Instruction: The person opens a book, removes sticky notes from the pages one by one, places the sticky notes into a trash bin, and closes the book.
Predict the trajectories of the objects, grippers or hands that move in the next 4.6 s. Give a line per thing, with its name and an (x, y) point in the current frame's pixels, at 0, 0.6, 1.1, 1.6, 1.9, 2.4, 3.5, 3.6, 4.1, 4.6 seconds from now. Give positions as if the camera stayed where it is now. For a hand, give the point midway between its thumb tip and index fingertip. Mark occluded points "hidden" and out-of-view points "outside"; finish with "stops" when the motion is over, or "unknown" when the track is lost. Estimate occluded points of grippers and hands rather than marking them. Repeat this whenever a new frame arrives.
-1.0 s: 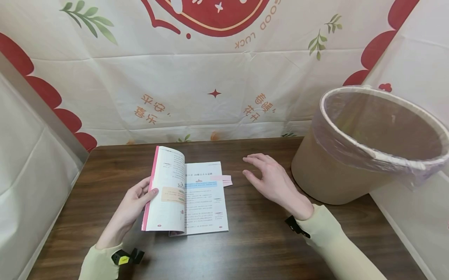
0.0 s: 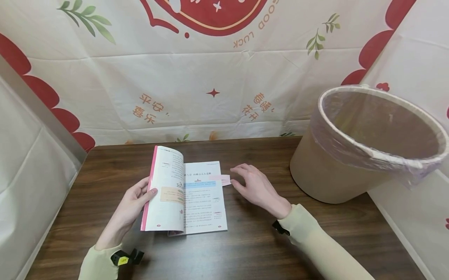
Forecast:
right hand: (239, 176) (235, 176) (231, 177) (229, 176) stops

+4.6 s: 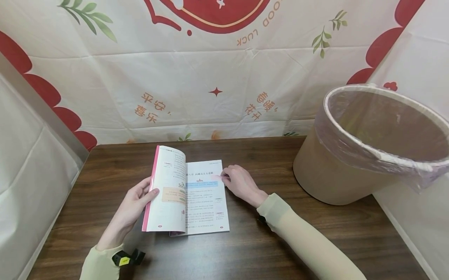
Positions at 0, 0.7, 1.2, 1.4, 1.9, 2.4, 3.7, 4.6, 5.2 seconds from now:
pink sticky note: (220, 177) (220, 177) (219, 178) (219, 178) (219, 178) (219, 178) (220, 179) (223, 175) (232, 164)
right hand: (229, 178) (228, 179) (228, 179) (228, 180) (228, 181) (228, 181) (232, 181) (237, 177) (247, 167)

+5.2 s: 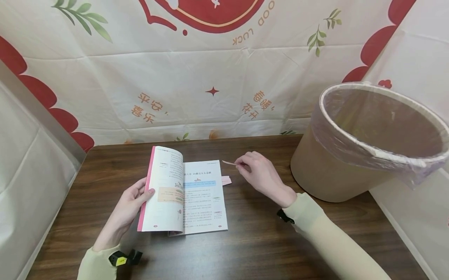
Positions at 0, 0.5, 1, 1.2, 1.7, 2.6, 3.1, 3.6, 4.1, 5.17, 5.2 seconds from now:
pink sticky note: (229, 163) (240, 152) (254, 144) (259, 141) (277, 132) (328, 113) (355, 111) (360, 119) (362, 121) hidden hidden
right hand: (244, 166) (256, 156) (271, 149) (277, 146) (294, 138) (348, 118) (370, 116) (371, 125) (375, 126) stops

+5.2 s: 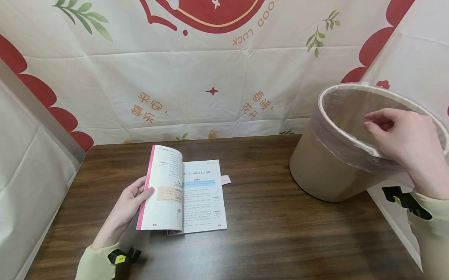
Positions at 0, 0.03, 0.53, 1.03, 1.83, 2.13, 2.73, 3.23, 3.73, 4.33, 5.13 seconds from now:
right hand: (375, 123) (375, 123) (368, 119) (343, 119) (290, 139) (277, 146) (256, 160) (244, 170) (240, 173) (235, 175) (231, 175)

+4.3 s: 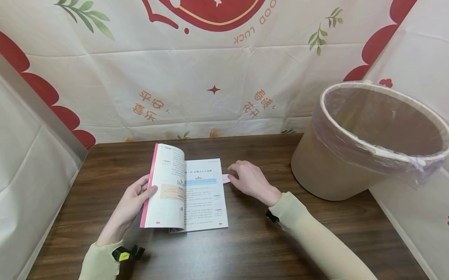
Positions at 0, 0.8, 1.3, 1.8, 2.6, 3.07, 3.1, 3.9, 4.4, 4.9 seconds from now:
pink sticky note: (226, 178) (226, 178) (224, 177) (224, 177) (226, 173) (225, 171) stops
right hand: (236, 173) (232, 174) (231, 175) (231, 175) (231, 174) (229, 173) (229, 173) (229, 172) stops

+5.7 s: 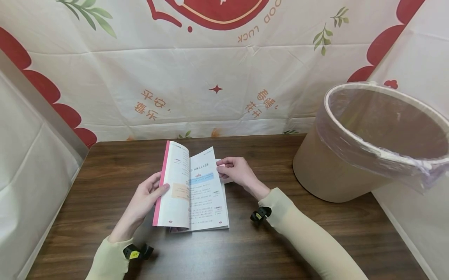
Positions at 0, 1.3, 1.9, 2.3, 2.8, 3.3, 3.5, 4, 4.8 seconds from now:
pink sticky note: (221, 165) (211, 162) (206, 162) (203, 162) (200, 163) (196, 163) (195, 163) (192, 164) (200, 163)
left hand: (177, 179) (188, 178) (194, 178) (195, 178) (199, 177) (200, 178) (201, 179) (198, 180) (197, 179)
right hand: (224, 167) (215, 164) (210, 163) (206, 164) (203, 165) (201, 165) (200, 166) (198, 166) (205, 164)

